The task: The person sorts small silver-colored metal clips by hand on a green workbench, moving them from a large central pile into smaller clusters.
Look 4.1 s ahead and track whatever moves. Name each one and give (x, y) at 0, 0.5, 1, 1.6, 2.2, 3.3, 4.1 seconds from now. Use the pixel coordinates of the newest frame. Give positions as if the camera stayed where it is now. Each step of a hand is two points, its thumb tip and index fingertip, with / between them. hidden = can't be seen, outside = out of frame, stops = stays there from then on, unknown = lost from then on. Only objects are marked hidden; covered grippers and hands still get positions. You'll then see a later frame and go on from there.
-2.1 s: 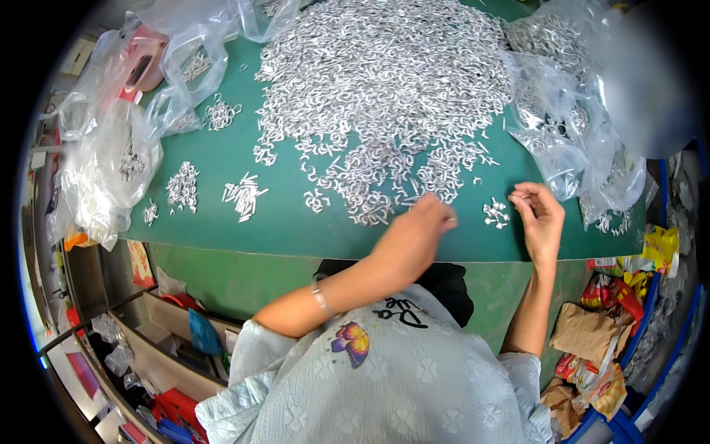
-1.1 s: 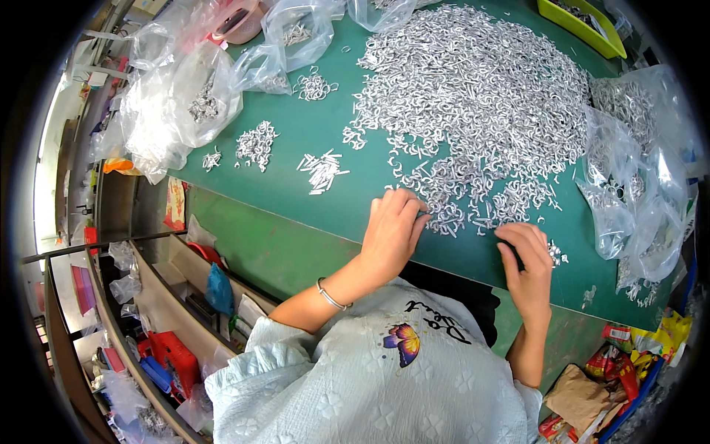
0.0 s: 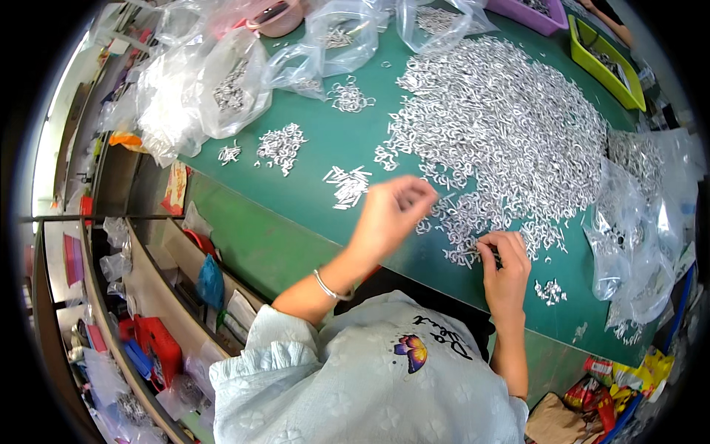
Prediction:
left hand: (431, 199)/(431, 195) (388, 137)/(387, 127) (444, 248)/(468, 239) (467, 238)/(490, 214) (452, 239)/(479, 228) (488, 165)/(505, 143) (449, 264)/(478, 251)
right hand: (479, 245)/(482, 243) (508, 237)/(516, 215) (501, 237)/(506, 211) (511, 217)/(513, 205) (501, 257)/(502, 235) (559, 187)/(573, 163) (565, 299)/(568, 283)

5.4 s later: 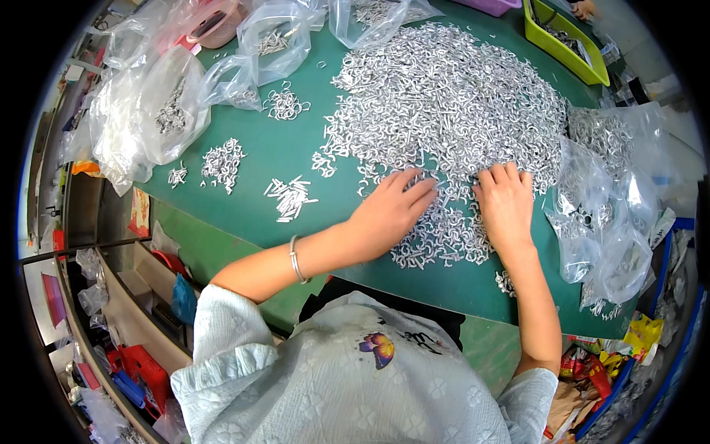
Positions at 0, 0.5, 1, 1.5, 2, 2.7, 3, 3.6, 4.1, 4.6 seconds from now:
left hand: (405, 211)/(433, 194) (438, 187)/(458, 171) (444, 196)/(467, 185) (428, 199)/(458, 186) (423, 205)/(448, 193) (393, 176)/(405, 160) (399, 210)/(416, 197) (389, 197)/(403, 176) (393, 227)/(410, 214) (384, 183)/(419, 164)
right hand: (476, 187)/(482, 185) (476, 198)/(481, 194) (498, 199)/(496, 194) (478, 193)/(469, 175) (466, 212)/(465, 198) (466, 212)/(473, 207) (477, 213)/(484, 207) (534, 284)/(531, 271) (435, 226)/(426, 193) (438, 207)/(430, 185)

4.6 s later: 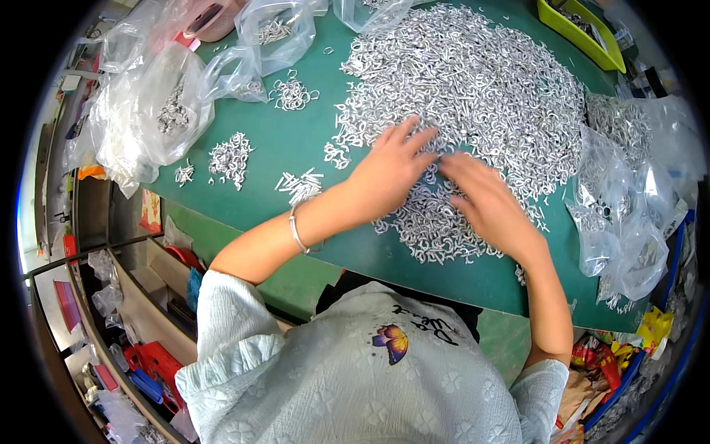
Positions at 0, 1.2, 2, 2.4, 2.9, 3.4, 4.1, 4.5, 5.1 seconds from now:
left hand: (399, 173)/(435, 153) (375, 204)/(401, 180) (401, 167)/(401, 162) (358, 139)/(366, 127) (366, 174)/(369, 167) (379, 172)/(382, 161) (514, 279)/(540, 263) (456, 251)/(481, 231) (416, 192)/(412, 182)
right hand: (456, 199)/(447, 175) (453, 190)/(450, 178) (469, 180)/(466, 175) (436, 158)/(435, 157) (448, 179)/(437, 175) (464, 172)/(451, 171) (551, 275)/(549, 265) (521, 237)/(517, 227) (419, 194)/(420, 178)

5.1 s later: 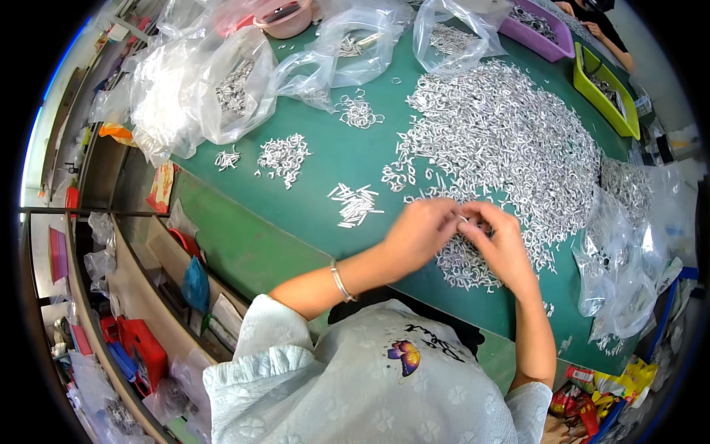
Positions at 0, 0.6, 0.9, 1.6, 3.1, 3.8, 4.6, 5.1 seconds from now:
left hand: (457, 223)/(455, 214) (458, 232)/(463, 223) (406, 193)/(404, 160) (461, 237)/(476, 215) (449, 271)/(479, 251) (443, 242)/(468, 221) (431, 269)/(449, 241) (430, 274)/(447, 257)
right hand: (461, 225)/(463, 212) (471, 240)/(473, 235) (514, 235)/(513, 224) (534, 253)/(530, 246) (494, 304)/(502, 278) (477, 268)/(486, 239) (468, 275)/(475, 247) (490, 277)/(498, 257)

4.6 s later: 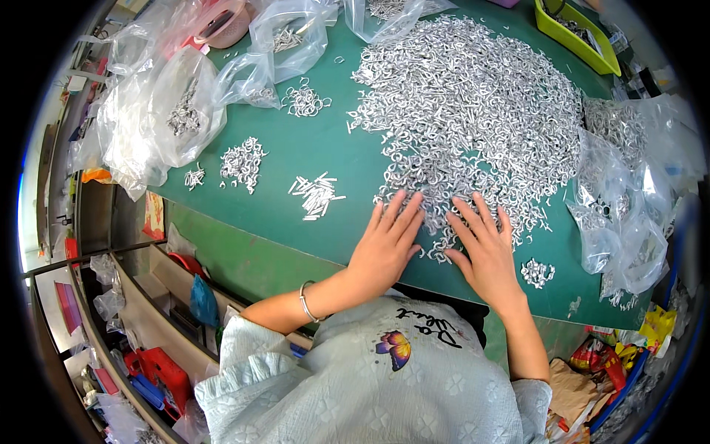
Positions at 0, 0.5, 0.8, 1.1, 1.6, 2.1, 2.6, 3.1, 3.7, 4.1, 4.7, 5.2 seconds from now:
left hand: (412, 247)/(424, 214) (410, 253)/(423, 233) (395, 190)/(400, 168) (403, 158)/(405, 144) (395, 188)/(404, 177) (411, 199)/(416, 180) (387, 142)/(381, 131) (394, 143)/(387, 136) (390, 128)/(399, 119) (468, 148)/(463, 136) (455, 137)/(453, 131) (461, 144)/(456, 134)
right hand: (452, 248)/(453, 216) (477, 246)/(481, 223) (460, 241)/(457, 218) (463, 233)/(462, 212) (461, 236)/(461, 218) (452, 228)/(450, 208) (454, 151)/(448, 150) (430, 120)/(431, 117) (498, 116)/(494, 116) (498, 140)/(491, 140) (560, 244)/(553, 236) (548, 270)/(542, 259)

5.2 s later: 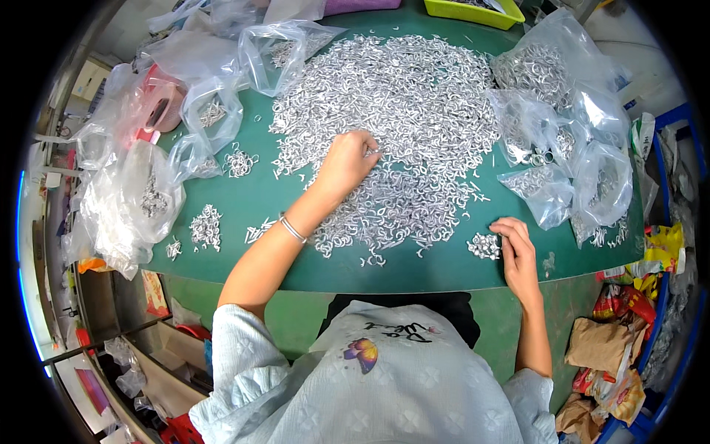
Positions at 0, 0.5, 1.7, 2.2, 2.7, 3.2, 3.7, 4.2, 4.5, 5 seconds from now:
small handful of silver metal clips: (485, 246) (485, 246) (478, 251) (470, 287) (461, 316) (596, 189) hidden hidden hidden hidden
left hand: (378, 154)/(371, 148) (408, 179)/(422, 175) (465, 278)/(482, 287) (459, 269)/(488, 280) (475, 305)/(478, 315) (600, 175)/(602, 179) (537, 264)/(554, 246) (385, 259)/(387, 235) (367, 239)/(371, 224) (390, 233)/(393, 215)
right hand: (505, 238)/(494, 230) (513, 242)/(501, 229) (470, 255)/(465, 235) (456, 307)/(452, 291) (528, 272)/(533, 259) (533, 249)/(537, 238) (529, 249)/(532, 241) (415, 242)/(406, 216) (453, 228)/(450, 217) (435, 217)/(437, 214)

